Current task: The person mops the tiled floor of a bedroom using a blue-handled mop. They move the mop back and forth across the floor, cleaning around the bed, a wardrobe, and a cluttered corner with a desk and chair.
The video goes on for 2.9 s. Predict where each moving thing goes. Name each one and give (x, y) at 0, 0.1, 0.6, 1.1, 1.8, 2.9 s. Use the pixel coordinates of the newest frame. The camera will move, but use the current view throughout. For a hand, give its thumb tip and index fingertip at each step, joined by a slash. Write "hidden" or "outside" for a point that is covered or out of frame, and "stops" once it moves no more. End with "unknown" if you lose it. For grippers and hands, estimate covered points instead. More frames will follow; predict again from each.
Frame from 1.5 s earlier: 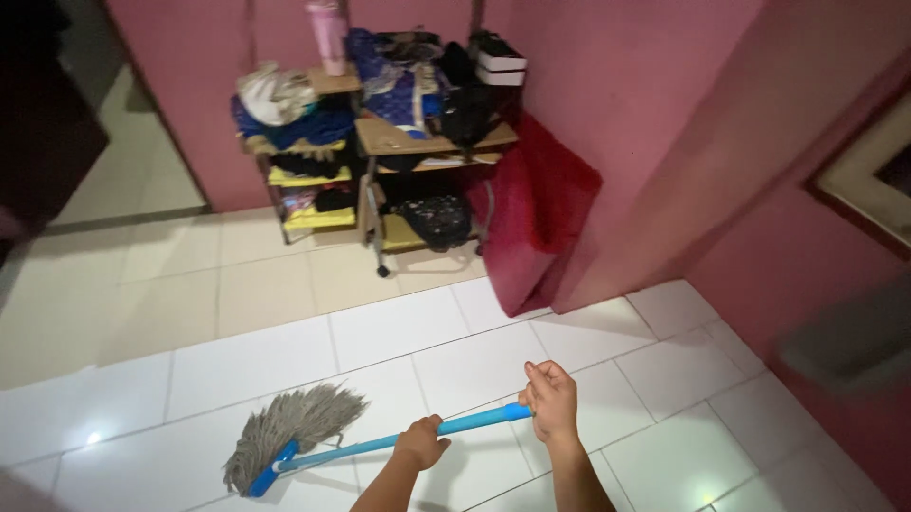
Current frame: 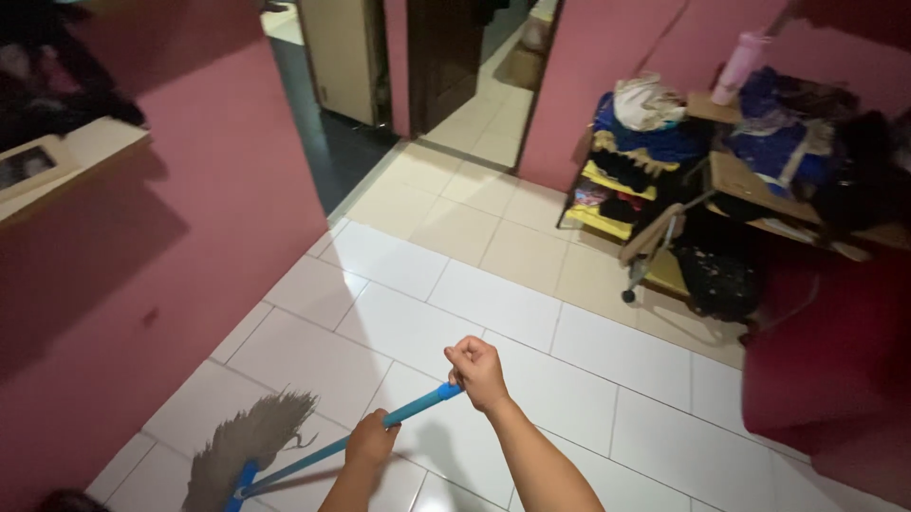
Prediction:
blue-handled string mop: (306, 461) (297, 473) (283, 507) (363, 446) (560, 338) (517, 310)
left hand: (396, 423)/(390, 431) (388, 422)/(380, 436) (363, 439)/(357, 441) (427, 409)/(430, 399) (597, 370)/(609, 356) (588, 361)/(574, 358)
right hand: (446, 349)/(457, 361) (431, 345)/(442, 358) (410, 378)/(396, 379) (506, 361)/(491, 380) (733, 333)/(713, 349) (700, 332)/(689, 348)

